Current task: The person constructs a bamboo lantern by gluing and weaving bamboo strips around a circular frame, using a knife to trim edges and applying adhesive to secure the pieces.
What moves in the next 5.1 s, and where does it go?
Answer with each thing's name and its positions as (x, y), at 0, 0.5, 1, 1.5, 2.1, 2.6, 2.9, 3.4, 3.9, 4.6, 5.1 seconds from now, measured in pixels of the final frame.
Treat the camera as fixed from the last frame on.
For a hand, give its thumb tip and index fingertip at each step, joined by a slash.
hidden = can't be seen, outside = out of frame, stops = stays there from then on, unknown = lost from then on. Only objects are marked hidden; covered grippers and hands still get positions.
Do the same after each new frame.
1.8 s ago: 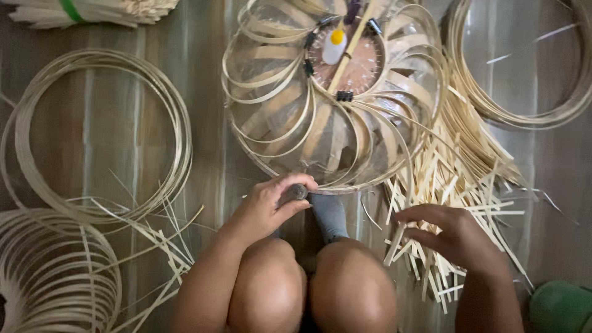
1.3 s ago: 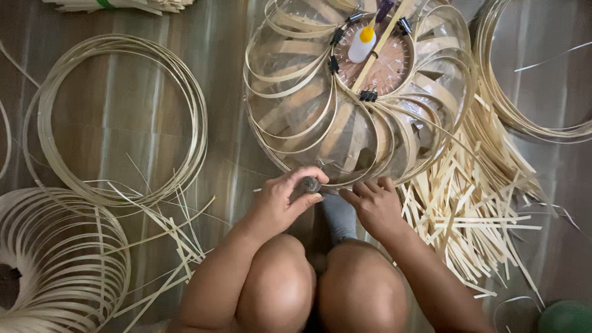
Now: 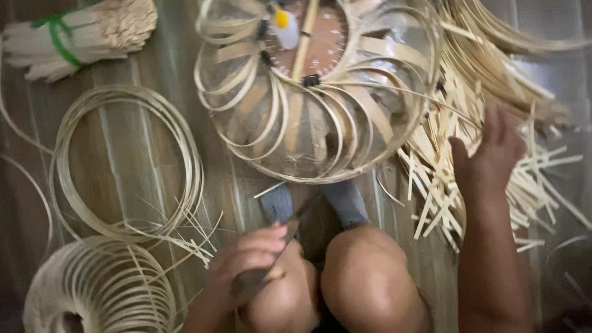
round bamboo lantern frame on mold: (317, 67) (317, 67) (317, 67) (317, 67) (317, 67) (317, 67) (317, 67) (317, 67) (317, 67) (286, 83) (291, 79)
dark-handled knife: (278, 244) (299, 214) (301, 205) (289, 202) (286, 204) (321, 230) (334, 212) (409, 158) (386, 200) stops
left hand: (289, 272)/(277, 253) (296, 243)/(282, 228) (296, 237)/(290, 223) (296, 216)/(286, 198) (295, 215)/(282, 199) (328, 237)/(331, 218) (338, 231)/(346, 204) (272, 190)/(273, 180) (256, 173)/(261, 169) (204, 167)/(200, 159) (218, 184)/(213, 172)
right hand: (452, 142)/(485, 111) (465, 175)/(457, 147) (423, 238)/(411, 211) (353, 197)/(354, 189) (343, 189)/(337, 182) (338, 194)/(332, 181) (322, 214)/(318, 186) (401, 177)/(412, 174) (390, 152)/(392, 154) (390, 177)/(391, 168) (439, 153)/(443, 146)

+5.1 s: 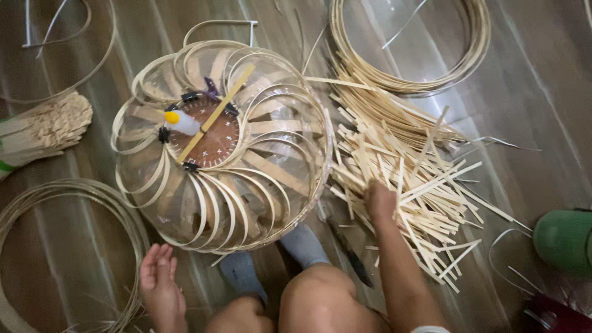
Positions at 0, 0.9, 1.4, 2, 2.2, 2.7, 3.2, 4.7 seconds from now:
round bamboo lantern frame on mold: (223, 148) (209, 161) stops
small bunch of flat bamboo strips: (381, 190) (299, 232) (280, 218) (281, 165) (281, 167) (273, 167) (271, 165) (266, 161)
left hand: (162, 259)/(157, 248) (265, 220)/(269, 206) (229, 210)/(232, 203) (240, 209)/(226, 189) (268, 216)/(245, 186) (273, 214)/(246, 182) stops
right hand: (372, 187)/(374, 180) (309, 231)/(303, 240) (324, 233)/(325, 222) (303, 170)/(299, 169) (297, 169)/(292, 160) (282, 168)/(274, 160) (279, 164)/(273, 156) (255, 158)/(246, 156)

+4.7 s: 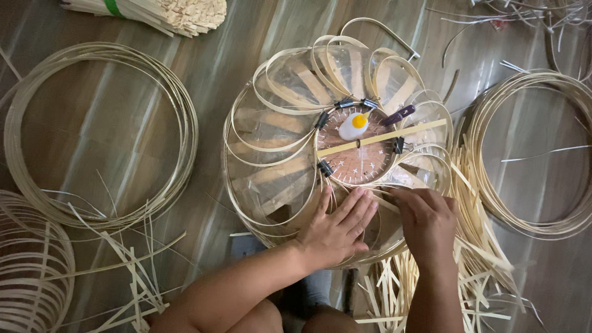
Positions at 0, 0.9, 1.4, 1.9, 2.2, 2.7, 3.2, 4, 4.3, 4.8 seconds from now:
glue bottle with yellow cap: (354, 127) (364, 130) (410, 229) (402, 233) (401, 234) (402, 232) (393, 229) (402, 232) (407, 230) (376, 134)
small bunch of flat bamboo strips: (407, 209) (431, 216) (444, 220) (442, 218) (441, 217) (441, 217) (439, 217) (439, 216) (440, 213) (445, 225)
right hand: (400, 199)/(395, 191) (351, 135)/(374, 118) (397, 238)/(420, 214) (389, 239)/(409, 219) (387, 238)/(409, 218) (387, 237)/(409, 219) (380, 236)/(399, 215) (387, 237)/(409, 219) (393, 235)/(415, 216) (363, 144)/(385, 126)

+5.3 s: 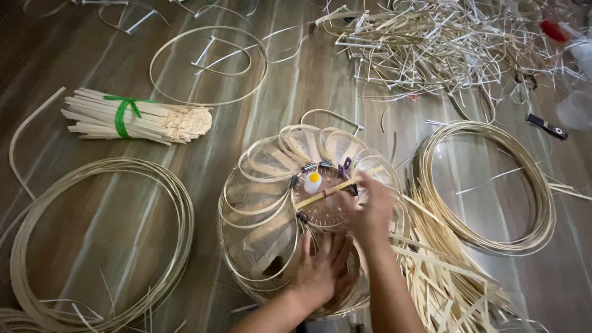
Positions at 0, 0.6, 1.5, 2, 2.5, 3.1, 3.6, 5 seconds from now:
small bunch of flat bamboo strips: (409, 252) (412, 255) (416, 248) (416, 246) (411, 244) (407, 243) (411, 242) (391, 238)
black binder clip: (352, 190) (358, 191) (334, 223) (326, 224) (325, 222) (324, 222) (327, 208) (327, 208)
left hand: (353, 275)/(350, 236) (354, 278)/(351, 238) (355, 276)/(347, 240) (356, 278)/(347, 243) (351, 276)/(345, 238) (352, 271)/(347, 239) (355, 277)/(348, 238) (261, 296)/(265, 293)
right hand: (338, 191)/(360, 172) (350, 201)/(368, 194) (338, 228)/(342, 221) (330, 229)/(332, 220) (328, 227)/(329, 213) (328, 223)/(327, 213) (356, 236)/(356, 216) outside/(367, 332)

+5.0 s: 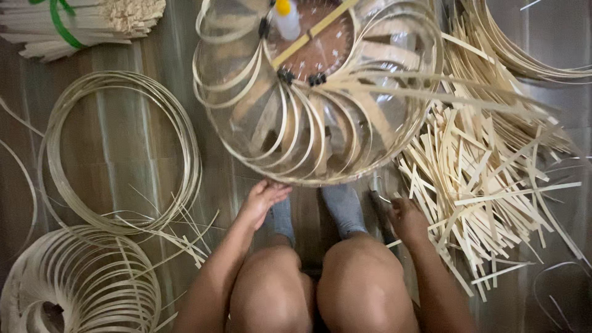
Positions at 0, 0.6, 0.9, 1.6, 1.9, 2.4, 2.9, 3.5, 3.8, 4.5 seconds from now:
small bunch of flat bamboo strips: (426, 96) (426, 96) (411, 108) (403, 110) (391, 101) (390, 91) (385, 91) (382, 88) (390, 83) (390, 83)
left hand: (276, 185)/(282, 181) (268, 181)/(273, 175) (267, 179)/(272, 173) (265, 181)/(268, 171) (269, 186)/(271, 176) (293, 205)/(303, 181) (289, 199)/(306, 182) (290, 196)/(305, 181) (292, 201)/(308, 184) (291, 205)/(301, 180)
right hand: (392, 210)/(396, 201) (474, 144)/(497, 126) (475, 149)/(477, 142) (410, 262)/(396, 219) (356, 209)/(348, 195) (326, 183)/(324, 177) (320, 183)/(322, 178) (321, 181)/(320, 178) (415, 140)/(436, 120) (447, 140)/(474, 120)

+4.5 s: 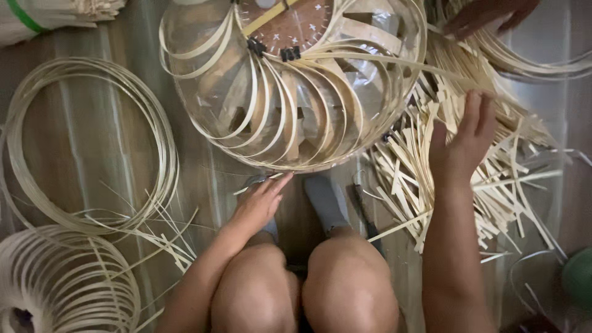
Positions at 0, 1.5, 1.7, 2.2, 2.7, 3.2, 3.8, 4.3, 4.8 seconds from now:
round bamboo lantern frame on mold: (294, 57) (294, 57) (294, 57) (294, 57) (294, 57) (300, 56) (283, 51) (258, 58) (256, 69)
small bunch of flat bamboo strips: (379, 69) (342, 106) (342, 104) (338, 111) (344, 108) (348, 103) hidden hidden hidden
left hand: (279, 199)/(289, 172) (289, 193)/(307, 176) (288, 195)/(305, 175) (291, 192)/(309, 172) (289, 191)/(310, 171) (282, 194)/(300, 175) (268, 186)/(272, 175) (211, 171)/(217, 168) (208, 175)/(215, 174)
right hand: (439, 127)/(466, 105) (330, 172)/(328, 167) (335, 166)/(335, 162) (329, 171)/(325, 167) (342, 171)/(349, 160) (343, 166)/(339, 160) (365, 173)/(369, 161) (408, 165)/(412, 158) (428, 162)/(430, 162)

